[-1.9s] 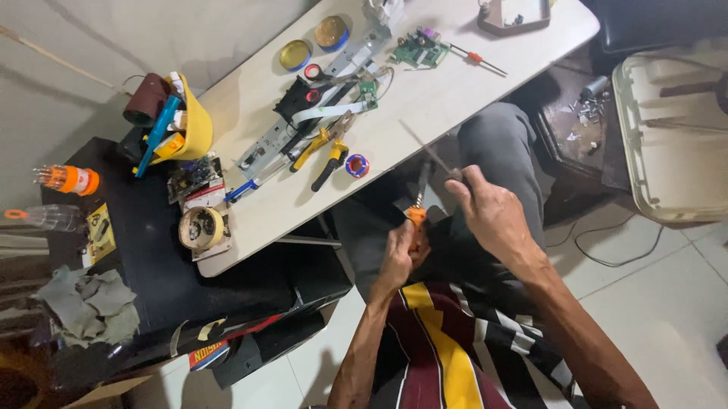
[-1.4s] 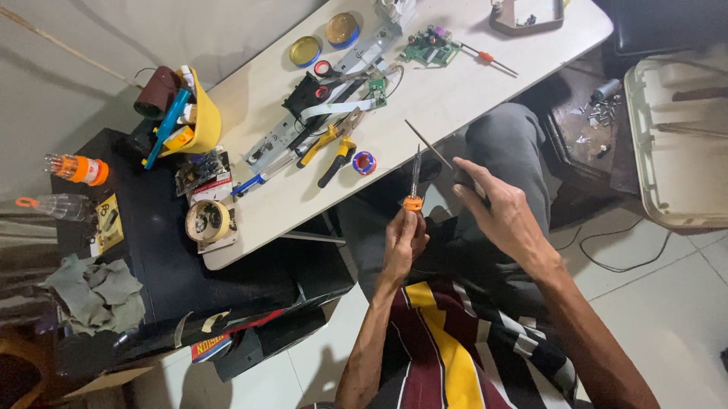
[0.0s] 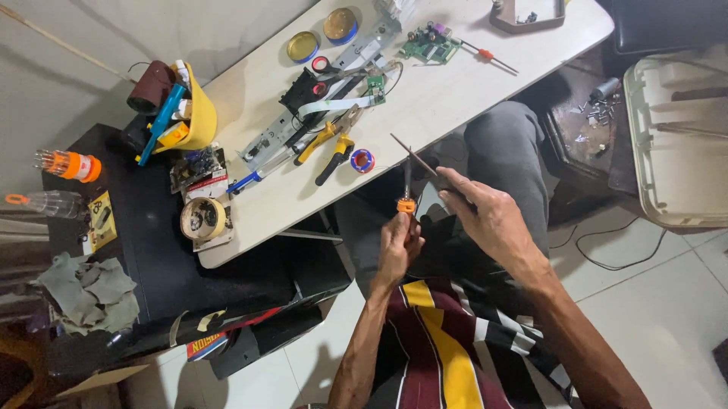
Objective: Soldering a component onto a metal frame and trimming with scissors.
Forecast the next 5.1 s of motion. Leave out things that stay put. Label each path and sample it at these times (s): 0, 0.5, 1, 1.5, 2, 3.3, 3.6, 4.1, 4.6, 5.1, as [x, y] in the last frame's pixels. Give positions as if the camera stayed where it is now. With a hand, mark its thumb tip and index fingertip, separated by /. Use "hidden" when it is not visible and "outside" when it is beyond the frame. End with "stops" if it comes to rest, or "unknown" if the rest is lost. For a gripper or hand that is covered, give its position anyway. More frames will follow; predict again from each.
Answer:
thin metal file: [432, 172] [433, 173] [454, 161] [440, 178] [458, 158] [441, 173] [438, 174] [433, 177] stops
right hand: [442, 196]/[437, 168] [443, 197]/[438, 167] [465, 189]/[466, 176] [446, 198]/[468, 204] [462, 181]/[480, 193] [445, 196]/[465, 201] [447, 196]/[465, 200] [440, 198]/[458, 197] [441, 196]/[462, 202] [435, 199]/[455, 200]

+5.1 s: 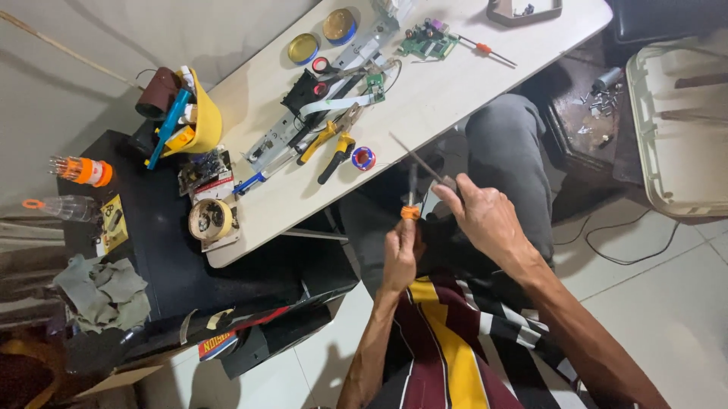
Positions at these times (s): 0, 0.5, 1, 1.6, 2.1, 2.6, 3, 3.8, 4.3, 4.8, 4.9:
thin metal file: [431, 172] [427, 170] [443, 151] [433, 170] [436, 165] [432, 169] [430, 170] [443, 158] [435, 167] [429, 166] [426, 173]
left hand: [407, 217]/[416, 241] [402, 218]/[416, 241] [406, 217]/[421, 232] [402, 211]/[419, 227] [405, 210]/[418, 230] [402, 211]/[417, 229] [403, 212]/[416, 233] [407, 212]/[425, 223] [400, 207]/[418, 225] [399, 211]/[414, 232] [395, 209]/[410, 229]
right hand: [436, 194]/[456, 194] [433, 192]/[454, 193] [450, 173]/[466, 190] [443, 190]/[467, 199] [438, 188]/[463, 195] [438, 189]/[462, 197] [435, 188]/[457, 190] [450, 182]/[464, 190] [442, 189]/[460, 191] [435, 190]/[456, 191] [432, 190]/[453, 194]

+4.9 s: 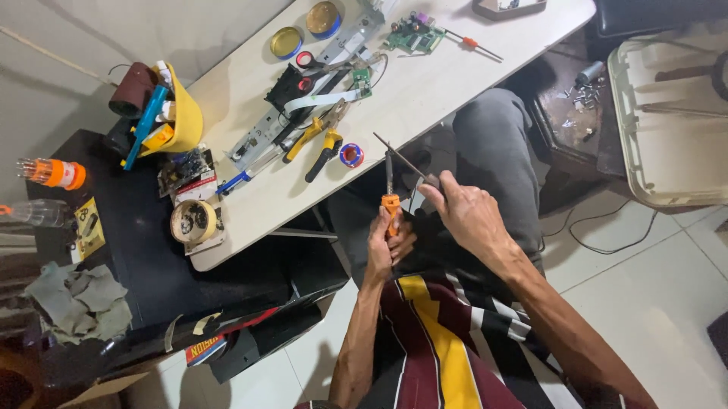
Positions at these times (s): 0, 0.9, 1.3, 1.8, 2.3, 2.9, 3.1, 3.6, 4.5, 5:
right hand: [422, 188]/[443, 191] [424, 186]/[447, 190] [423, 190]/[442, 190] [422, 179]/[442, 187] [437, 181]/[453, 189] [431, 189]/[452, 193] [428, 188]/[450, 193] [426, 186]/[447, 191] stops

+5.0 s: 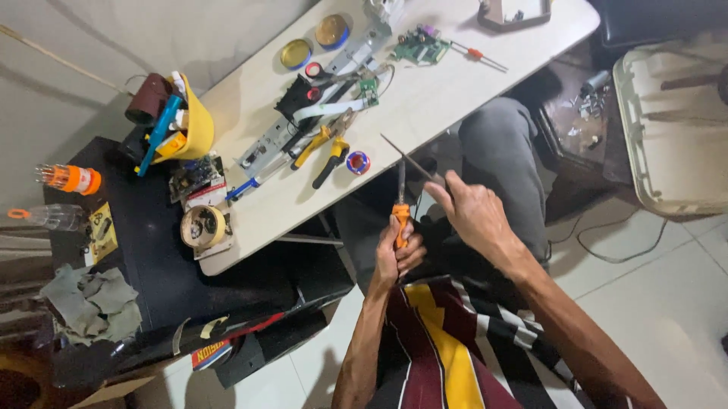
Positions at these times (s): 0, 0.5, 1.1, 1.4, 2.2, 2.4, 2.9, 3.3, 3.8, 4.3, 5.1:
thin metal file: [423, 172] [434, 157] [431, 167] [433, 167] [431, 168] [429, 165] [426, 165] [428, 162] [428, 171] stops
left hand: [390, 214]/[405, 236] [388, 214]/[411, 225] [406, 213]/[420, 212] [397, 210]/[420, 210] [410, 222]/[410, 211] [411, 226]/[412, 215] [405, 227]/[405, 216] [405, 225]/[414, 227] [402, 221]/[410, 220] [405, 223]/[401, 209] [404, 223]/[398, 211]
right hand: [427, 188]/[448, 188] [444, 176]/[454, 191] [446, 186]/[459, 193] [445, 189]/[459, 191] [434, 188]/[455, 195] [434, 186]/[453, 192] [431, 190]/[447, 190] [435, 177]/[445, 184] [440, 190]/[457, 197] [432, 190]/[452, 197] [432, 189]/[449, 192]

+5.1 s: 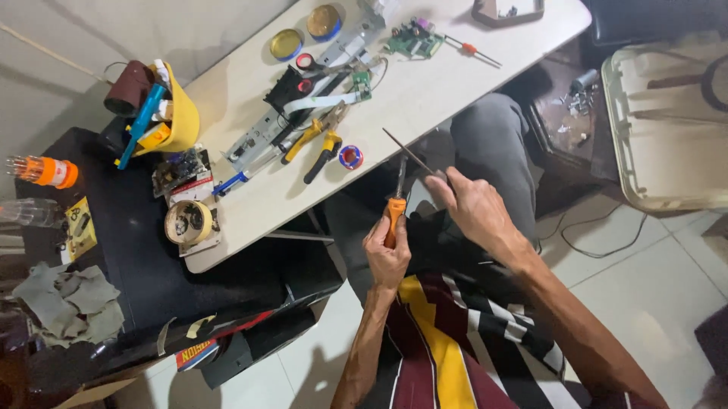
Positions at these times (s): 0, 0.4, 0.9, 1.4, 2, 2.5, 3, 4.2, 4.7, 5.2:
thin metal file: [424, 166] [427, 151] [428, 161] [425, 169] [427, 179] [429, 173] [441, 150] [428, 155] stops
right hand: [429, 185]/[444, 188] [433, 167]/[446, 179] [437, 182]/[442, 170] [445, 200]/[429, 171] [452, 216]/[432, 183] [454, 214]/[432, 179] [456, 192]/[441, 157] [448, 192]/[430, 162] stops

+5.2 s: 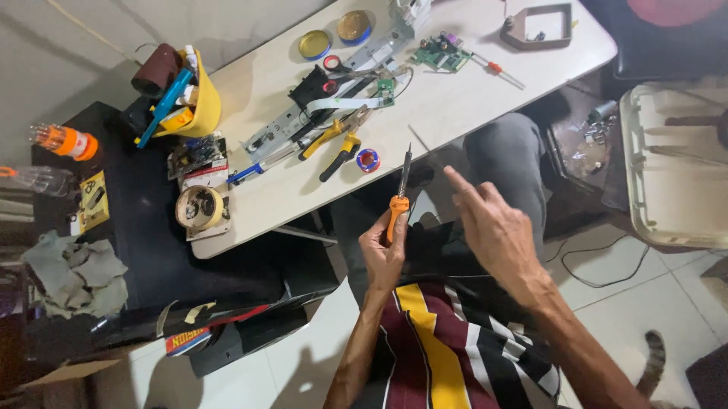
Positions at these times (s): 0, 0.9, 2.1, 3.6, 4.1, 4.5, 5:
thin metal file: [442, 167] [431, 166] [443, 162] [432, 173] stops
right hand: [460, 203]/[443, 169] [450, 199]/[434, 170] [459, 199]/[443, 168] [452, 205]/[435, 178] [452, 205]/[436, 175] [448, 204]/[432, 174] [442, 206]/[430, 177]

